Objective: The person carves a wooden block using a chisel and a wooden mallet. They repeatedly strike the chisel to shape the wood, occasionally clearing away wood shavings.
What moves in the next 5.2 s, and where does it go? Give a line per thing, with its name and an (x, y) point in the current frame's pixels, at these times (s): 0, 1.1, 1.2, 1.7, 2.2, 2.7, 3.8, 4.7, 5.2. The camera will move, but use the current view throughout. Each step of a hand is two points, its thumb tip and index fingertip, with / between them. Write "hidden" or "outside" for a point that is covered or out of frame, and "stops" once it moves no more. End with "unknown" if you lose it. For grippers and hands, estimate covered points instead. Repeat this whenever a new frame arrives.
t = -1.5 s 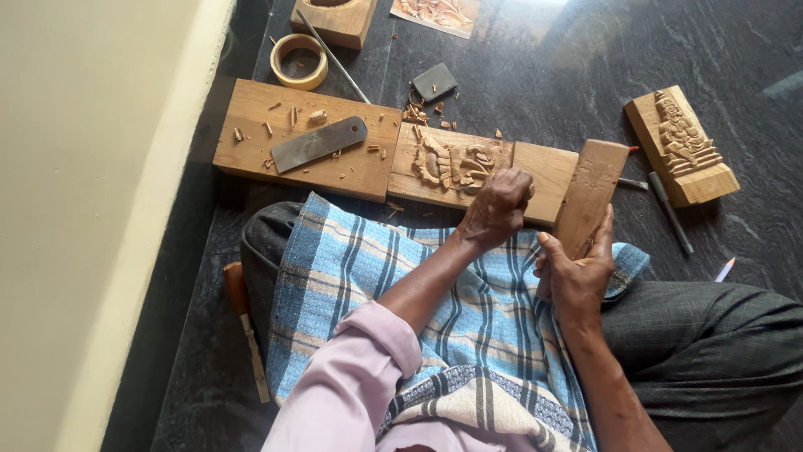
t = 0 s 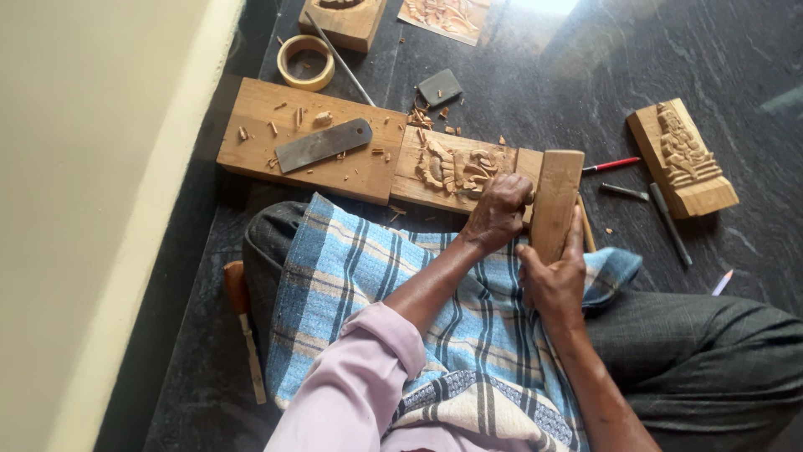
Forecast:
wooden mallet: (553, 216) (585, 207) (587, 203) (550, 206) (549, 209) (549, 208) (586, 200) (554, 206) (555, 207)
left hand: (514, 199)/(525, 203) (518, 198)/(527, 203) (517, 195)/(526, 203) (531, 198)/(525, 199) (522, 193)/(523, 199) (512, 193)/(520, 193) stops
right hand: (521, 248)/(583, 206) (544, 235)/(611, 202) (543, 237)/(614, 202) (519, 246)/(581, 199) (517, 241)/(580, 196) (521, 243)/(580, 199) (541, 236)/(614, 199) (525, 239)/(583, 197) (526, 241)/(583, 197)

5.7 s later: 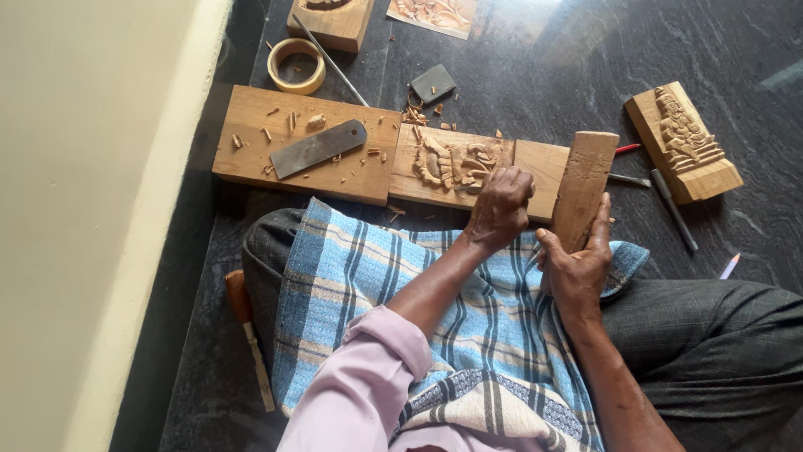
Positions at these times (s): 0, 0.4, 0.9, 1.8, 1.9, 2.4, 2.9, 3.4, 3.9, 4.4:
wooden mallet: (581, 198) (566, 197) (566, 196) (576, 197) (549, 206) (581, 205) (597, 205) (574, 207) (556, 212) (562, 213)
left hand: (512, 195)/(523, 194) (513, 194)/(524, 198) (514, 192)/(522, 197) (507, 197)/(518, 197) (506, 201)/(517, 197) (513, 202)/(523, 208) (507, 195)/(515, 204) (510, 201)/(518, 208) (506, 203)/(511, 210) (506, 219)/(513, 213)
right hand: (540, 231)/(608, 194) (534, 240)/(592, 193) (531, 235)/(592, 191) (535, 230)/(600, 193) (522, 239)/(578, 196) (541, 235)/(606, 196) (549, 242)/(627, 205) (535, 240)/(605, 204) (525, 248)/(586, 208) (527, 245)/(589, 208)

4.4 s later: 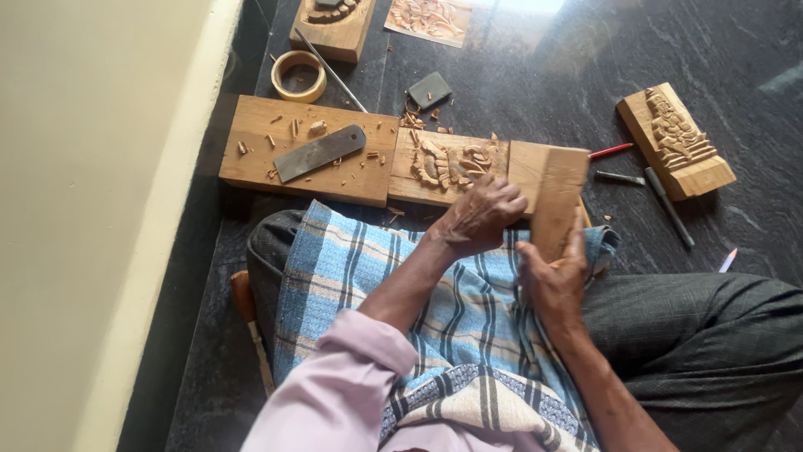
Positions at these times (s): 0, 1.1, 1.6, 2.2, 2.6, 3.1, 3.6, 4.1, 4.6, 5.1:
wooden mallet: (557, 211) (542, 223) (533, 224) (493, 270) (494, 253) (505, 254) (505, 254) (505, 254) (493, 248) (569, 79)
dark-handled chisel: (489, 201) (474, 190) (404, 128) (427, 217) (446, 218) (444, 219) (441, 220) stops
slim light-handled chisel: (586, 217) (586, 217) (586, 217) (586, 217) (586, 217) (582, 188) (578, 159) (393, 142) (406, 153) (411, 152)
left hand: (503, 219)/(509, 212) (476, 194)/(491, 205) (409, 125)/(410, 123) (419, 228)/(423, 221) (454, 216)/(437, 214) (447, 195)/(440, 208) (466, 162)/(479, 145) (418, 147)/(416, 148) (424, 159)/(423, 157) (430, 160)/(429, 156)
right hand: (524, 243)/(584, 205) (514, 254)/(568, 214) (511, 245)/(547, 215) (525, 316)/(509, 259) (528, 281)/(519, 249) (563, 217)/(565, 212) (584, 160)/(586, 172) (507, 192)/(520, 162) (517, 278)/(526, 247) (558, 150)/(584, 97)

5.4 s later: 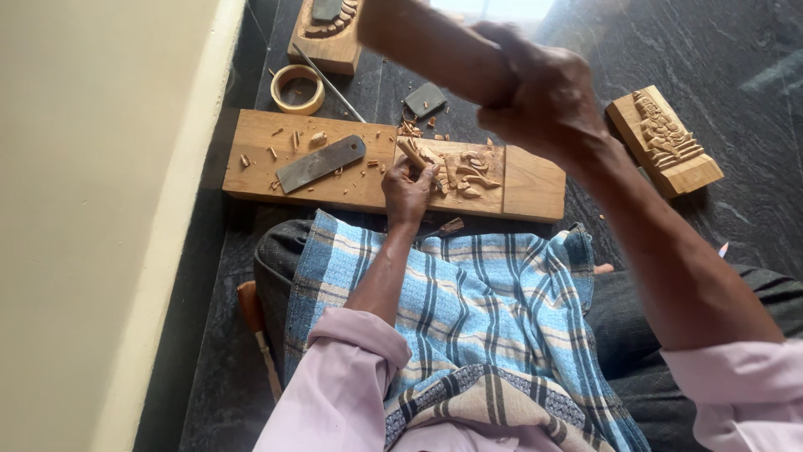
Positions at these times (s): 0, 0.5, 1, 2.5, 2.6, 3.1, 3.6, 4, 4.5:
wooden mallet: (449, 56) (444, 75) (406, 88) (398, 134) (394, 140) (408, 119) (460, 99) (538, 99) (501, 74)
slim light-handled chisel: (415, 159) (419, 160) (424, 163) (423, 167) (426, 167) (431, 166) (430, 168) (414, 157) (421, 159)
left hand: (434, 165)/(432, 162) (438, 166)/(436, 163) (440, 168)/(438, 164) (441, 170)/(439, 166) (443, 171)/(439, 166) (449, 173)/(445, 170) (444, 168)/(443, 168) (434, 159)/(430, 157) (439, 163)/(435, 160)
right hand: (486, 107)/(480, 38) (481, 119)/(473, 50) (448, 94)/(438, 71) (428, 118)/(409, 104) (416, 129)/(394, 113) (440, 107)/(418, 88) (494, 103)/(478, 70) (536, 152)/(572, 84) (510, 121)/(537, 53)

